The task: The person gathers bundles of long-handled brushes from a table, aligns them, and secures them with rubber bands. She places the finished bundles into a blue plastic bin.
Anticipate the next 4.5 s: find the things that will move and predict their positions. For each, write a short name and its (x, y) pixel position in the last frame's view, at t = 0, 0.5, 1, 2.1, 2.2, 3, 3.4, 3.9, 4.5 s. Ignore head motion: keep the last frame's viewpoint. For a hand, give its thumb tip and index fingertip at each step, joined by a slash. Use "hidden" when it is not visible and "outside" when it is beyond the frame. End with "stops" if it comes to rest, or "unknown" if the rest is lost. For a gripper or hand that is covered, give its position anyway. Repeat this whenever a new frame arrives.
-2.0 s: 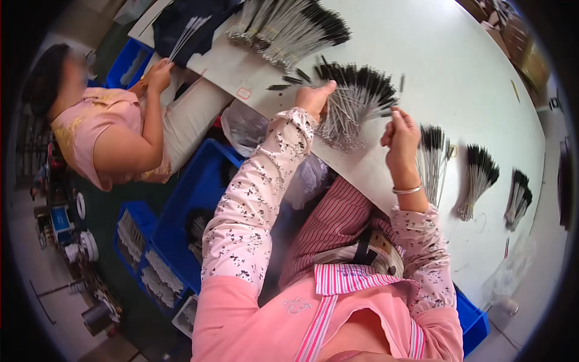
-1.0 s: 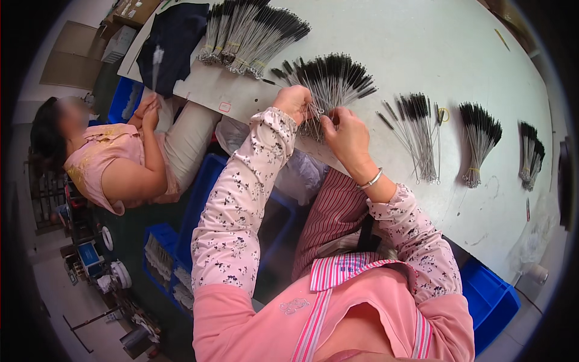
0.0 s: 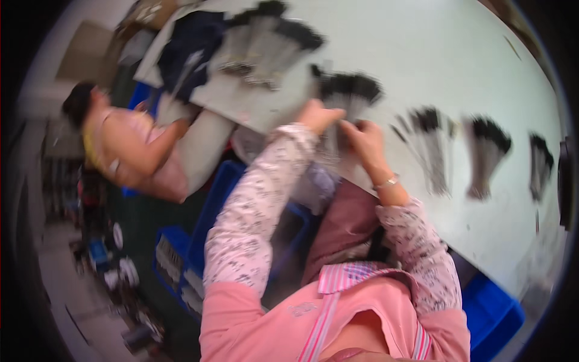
large pile of black-tipped brushes: (340, 101) (338, 107) (328, 106) (336, 103) stops
bundle of black-tipped brushes: hidden (361, 106) (366, 108) (376, 190) (379, 194) (375, 133) (375, 136) (413, 196) (411, 171)
left hand: (341, 115)/(321, 114) (347, 112)/(346, 111) (334, 113)/(333, 100) (373, 182)/(394, 177) (375, 184)/(393, 183) (391, 134)/(388, 126) (386, 124)/(385, 133) (420, 213)/(427, 211) (391, 190)/(397, 169)
right hand: (344, 123)/(351, 135) (353, 114)/(355, 126) (354, 116)/(359, 123) (374, 185)/(379, 201) (380, 191)/(377, 215) (468, 113)/(469, 112) (417, 161)/(438, 142) (437, 143)/(422, 150) (410, 149)/(399, 124)

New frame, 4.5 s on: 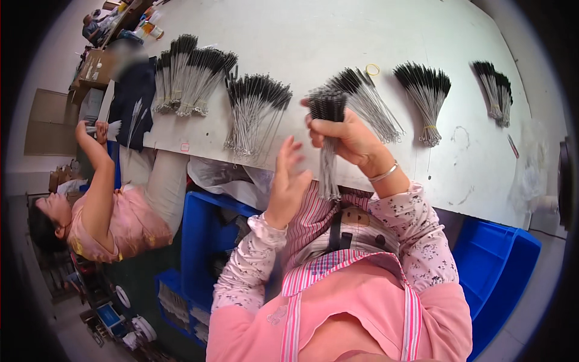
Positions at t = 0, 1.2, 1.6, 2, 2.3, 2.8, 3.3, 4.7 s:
bundle of black-tipped brushes: (328, 143) (289, 158) (294, 155) (301, 153) (305, 150) (309, 147) (311, 144) (308, 142)
left hand: (317, 168)/(315, 147) (310, 183)/(306, 177) (311, 175)/(311, 172) (315, 171)/(314, 169) (319, 170)/(317, 166) (317, 164)/(319, 163) (319, 159)/(316, 160) (322, 163)/(321, 161)
right hand: (315, 124)/(303, 105) (307, 151)/(302, 156) (312, 146)/(311, 152) (318, 145)/(317, 149) (322, 143)/(322, 150) (322, 142)/(321, 145) (328, 136)/(324, 143) (317, 142)/(316, 148)

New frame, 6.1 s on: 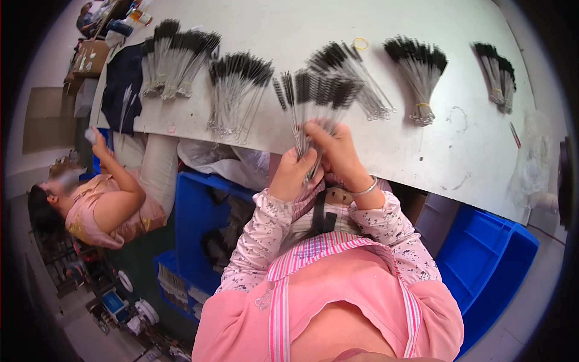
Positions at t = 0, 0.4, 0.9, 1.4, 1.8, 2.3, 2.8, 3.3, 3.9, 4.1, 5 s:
large pile of black-tipped brushes: (237, 91) (237, 91) (237, 91) (237, 91) (237, 91) (237, 91) (237, 91) (243, 85) (252, 61) (256, 54) (265, 68)
bundle of black-tipped brushes: (312, 118) (305, 120) (308, 118) (311, 118) (313, 117) (328, 101) (349, 76) (315, 50) (312, 66) (315, 65) (316, 31)
small bunch of black-tipped brushes: (355, 74) (355, 74) (346, 83) (328, 111) (321, 112) (329, 100) (350, 75) (316, 49) (312, 65) (316, 65) (316, 31)
left hand: (312, 148)/(320, 159) (322, 138)/(328, 143) (327, 137)/(332, 135) (325, 130)/(338, 129) (340, 123)/(354, 121) (342, 72)/(353, 66) (353, 123)/(335, 103) (262, 107)/(219, 91) (248, 83)/(236, 62) (253, 76)/(247, 55) (262, 92)/(257, 68)
right hand: (309, 126)/(299, 132) (354, 102)/(378, 77) (359, 109)/(365, 107) (335, 128)/(339, 115) (342, 142)/(346, 116) (318, 68)/(336, 73) (322, 85)/(328, 76) (290, 44)/(307, 50) (300, 59)/(302, 62) (302, 60)/(305, 61) (263, 15)/(279, 11)

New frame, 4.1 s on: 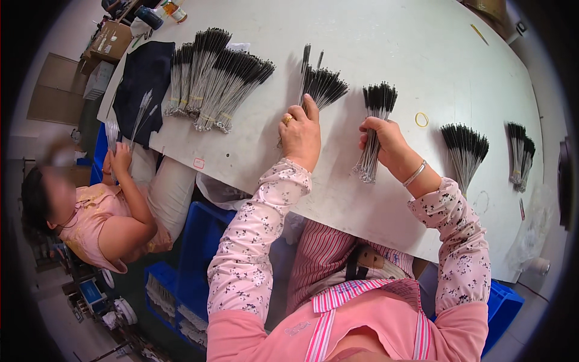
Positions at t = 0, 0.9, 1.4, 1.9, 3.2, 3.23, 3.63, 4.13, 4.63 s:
large pile of black-tipped brushes: (312, 100) (322, 121) stops
bundle of black-tipped brushes: (375, 132) (377, 91) stops
small bunch of black-tipped brushes: (376, 132) (377, 91) stops
single black-tipped wire brush: hidden hidden hidden (301, 96) (281, 107) stops
left hand: (304, 123)/(302, 98) (313, 146)/(313, 119) (317, 147)/(317, 118) (317, 147)/(314, 119) (293, 111)/(290, 119) (294, 111)/(290, 118) (291, 109)/(294, 106) (293, 109)/(296, 109) (280, 123)/(285, 118)
right hand: (364, 123)/(365, 124) (332, 58)/(347, 56) (318, 55)/(327, 55) (295, 66)/(308, 65) (300, 152)/(305, 137) (301, 154)/(306, 138) (304, 157)/(308, 144) (309, 152)/(308, 142) (313, 149)/(309, 136)

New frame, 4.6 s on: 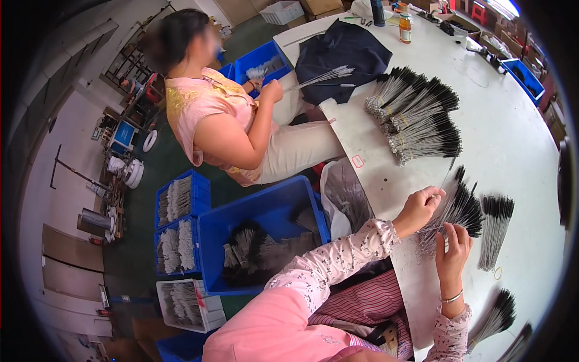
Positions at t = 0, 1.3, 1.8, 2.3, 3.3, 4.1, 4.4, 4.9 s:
single black-tipped wire brush: (443, 184) (395, 221) (408, 228) (408, 227) (410, 228) (406, 232) (401, 225) (389, 219)
left hand: (439, 197)/(442, 196) (389, 252)/(395, 243) (397, 259)/(403, 251) (398, 259)/(404, 251) (401, 260)/(406, 252) (397, 260)/(402, 251) (392, 253)/(397, 246) (383, 248)/(391, 244)
right hand: (441, 234)/(448, 224) (377, 292)/(379, 289) (377, 293)/(381, 292) (377, 292)/(380, 291) (376, 294)/(379, 290) (374, 294)/(378, 294) (374, 295)/(378, 292) (374, 293)/(378, 290)

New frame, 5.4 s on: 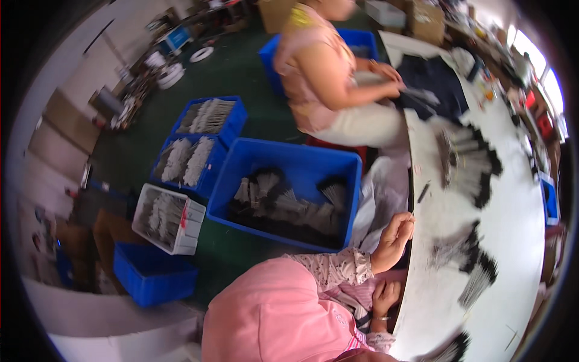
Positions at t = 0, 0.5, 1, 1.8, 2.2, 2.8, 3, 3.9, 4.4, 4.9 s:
single black-tipped wire brush: (416, 208) (246, 104) (214, 120) hidden hidden (401, 250) (389, 255) (420, 247) (448, 265) (383, 252)
left hand: (409, 224)/(412, 219) (250, 103)/(254, 100) (219, 120)/(221, 118) (355, 259)/(359, 258) (373, 309)/(379, 308) (396, 269)/(394, 264) (391, 261)/(388, 256) (413, 261)/(414, 258) (438, 276)/(443, 269) (380, 257)/(382, 255)
right hand: (384, 281)/(384, 281) (392, 275)/(394, 275) (394, 278)/(397, 278) (391, 279)/(394, 279) (386, 281)/(387, 282) (384, 284)/(385, 284) (388, 279)/(384, 280) (387, 281)/(385, 278) (411, 285)/(414, 281) (367, 283)/(365, 281)

